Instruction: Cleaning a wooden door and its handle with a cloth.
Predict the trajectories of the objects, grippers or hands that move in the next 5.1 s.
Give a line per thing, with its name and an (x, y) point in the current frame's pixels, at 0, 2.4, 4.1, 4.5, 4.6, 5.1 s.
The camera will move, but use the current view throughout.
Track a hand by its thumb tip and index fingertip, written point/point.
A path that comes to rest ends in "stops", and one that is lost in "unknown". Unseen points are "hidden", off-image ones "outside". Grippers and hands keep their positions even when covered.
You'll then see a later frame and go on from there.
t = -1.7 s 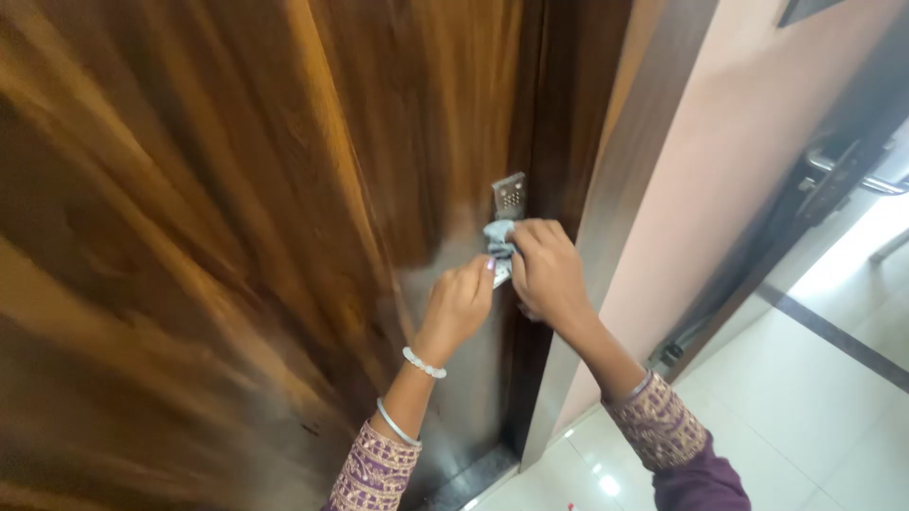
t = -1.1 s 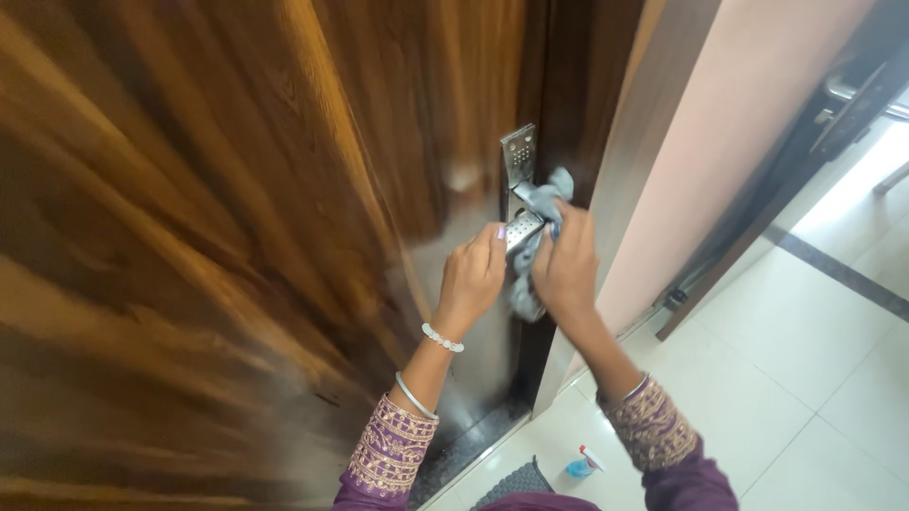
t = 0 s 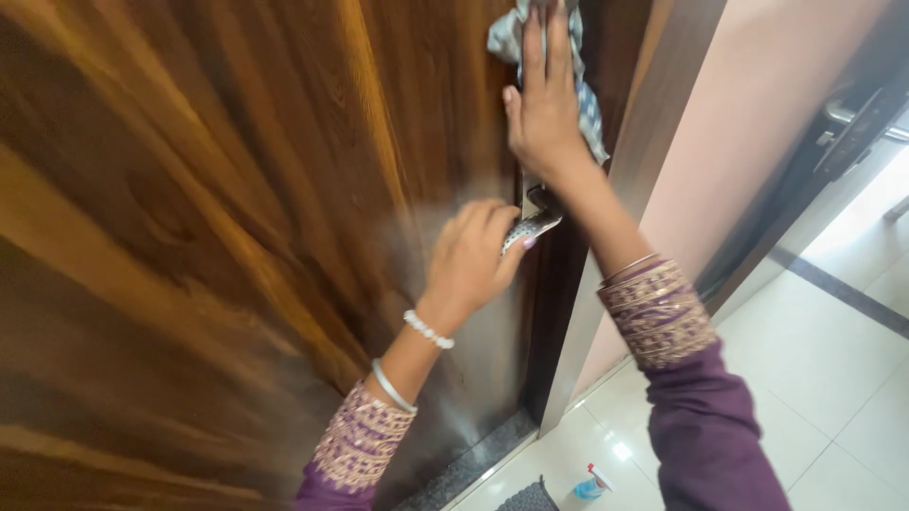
blue-grey patterned cloth: (551, 64) hidden hidden outside outside (0, 453)
left hand: (523, 240)/(510, 213) (325, 199)/(272, 159) outside outside outside outside

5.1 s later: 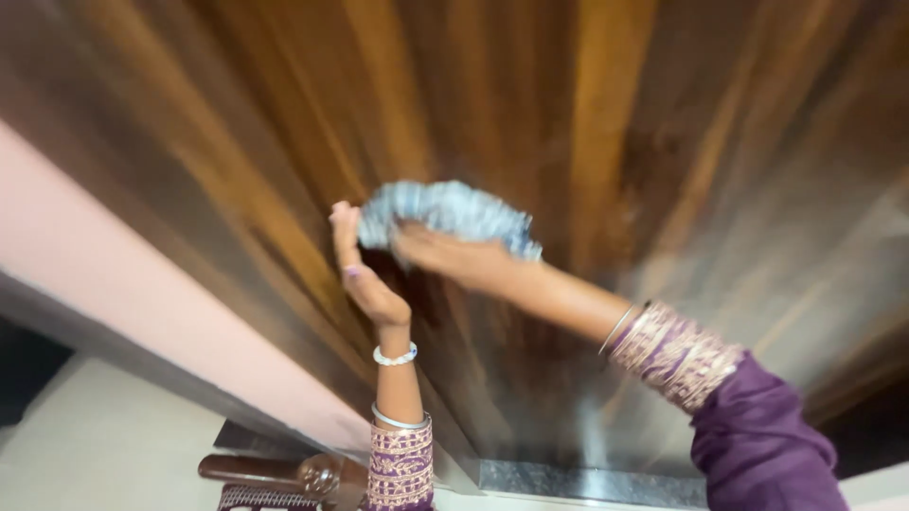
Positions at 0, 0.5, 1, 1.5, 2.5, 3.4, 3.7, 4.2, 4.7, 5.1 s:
blue-grey patterned cloth: (447, 217) outside (578, 277) (648, 334) (598, 335) (531, 348) (522, 359) (485, 281) (632, 269) (509, 94)
left hand: (360, 266)/(359, 212) (400, 242)/(328, 220) (405, 242)/(334, 220) (402, 239)/(339, 216) (390, 239)/(336, 220) (387, 237)/(337, 216) (428, 275)/(378, 246) (490, 271)/(467, 262) (655, 282)/(700, 260) (628, 92)/(603, 10)
right hand: (434, 253)/(402, 239) (868, 275)/outside (545, 307)/(541, 283) (618, 353)/(619, 340) (571, 357)/(564, 334) (529, 376)/(505, 351) (533, 376)/(510, 354) (644, 387)/(641, 330) (746, 246)/(839, 210) (740, 254)/(826, 218)

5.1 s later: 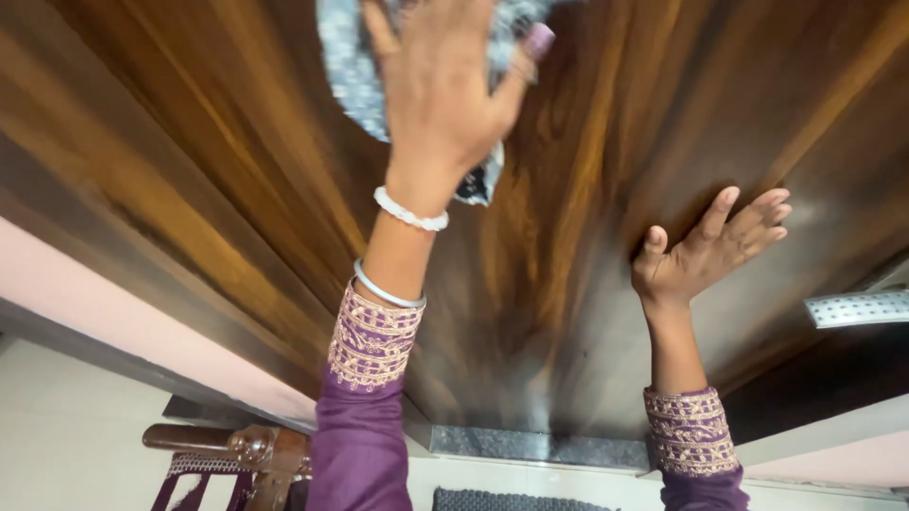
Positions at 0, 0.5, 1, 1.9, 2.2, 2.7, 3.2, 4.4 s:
blue-grey patterned cloth: (419, 64) (431, 186) (384, 217) (295, 234) (383, 330) (302, 217) (386, 330) (520, 318)
left hand: (538, 61)/outside (496, 194)/(428, 142) (444, 213)/(367, 183) (332, 222)/(255, 206) (401, 317)/(348, 314) (363, 203)/(269, 185) (410, 315)/(365, 308) (534, 327)/(562, 314)

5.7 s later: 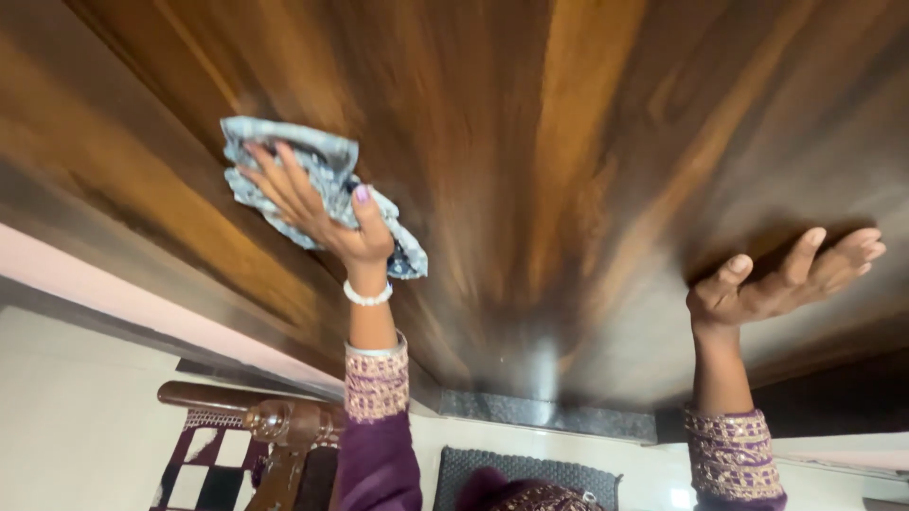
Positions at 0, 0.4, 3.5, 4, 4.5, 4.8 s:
blue-grey patterned cloth: (320, 192) (394, 311) hidden (202, 16) (497, 77) (701, 119)
left hand: (359, 187)/(284, 145) (417, 301)/(377, 286) unknown

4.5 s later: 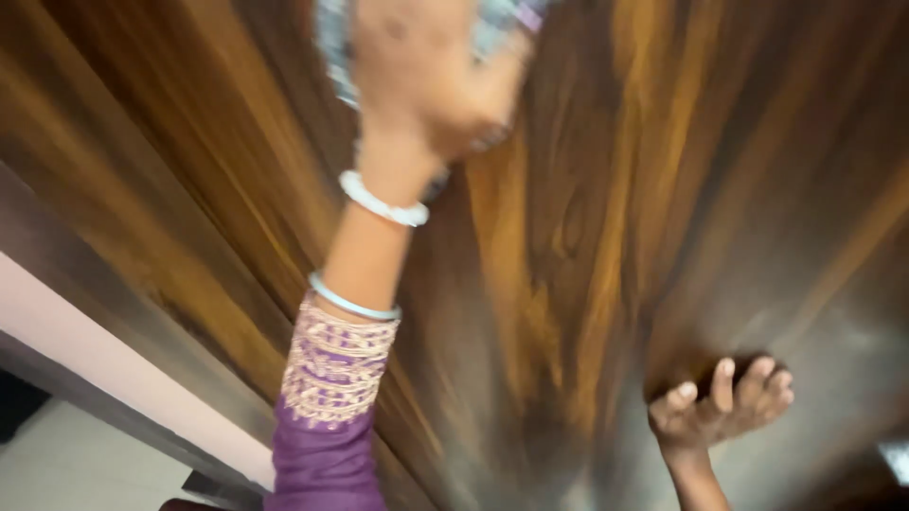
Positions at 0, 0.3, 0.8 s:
blue-grey patterned cloth: (399, 229) (548, 264) (729, 251)
right hand: (691, 382)/(729, 358) (618, 374)/(679, 353) (587, 288)/(652, 257)

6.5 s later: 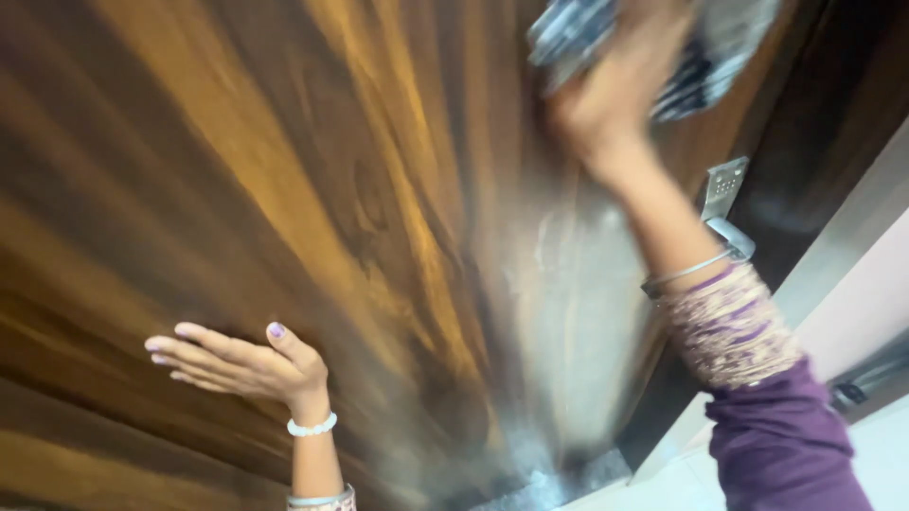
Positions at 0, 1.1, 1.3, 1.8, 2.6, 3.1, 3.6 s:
blue-grey patterned cloth: (660, 50) (904, 58) (788, 212) (898, 18) (763, 200) (711, 194) (775, 201)
left hand: (266, 325)/(173, 328) (402, 326)/(349, 312) (396, 317)/(344, 304) (399, 324)/(349, 312) (391, 320)/(347, 306) stops
right hand: (579, 66)/outside (803, 97)/(842, 45) (730, 225)/(740, 179) (803, 24)/outside (736, 208)/(730, 167) (688, 197)/(712, 162) (782, 207)/(809, 171)

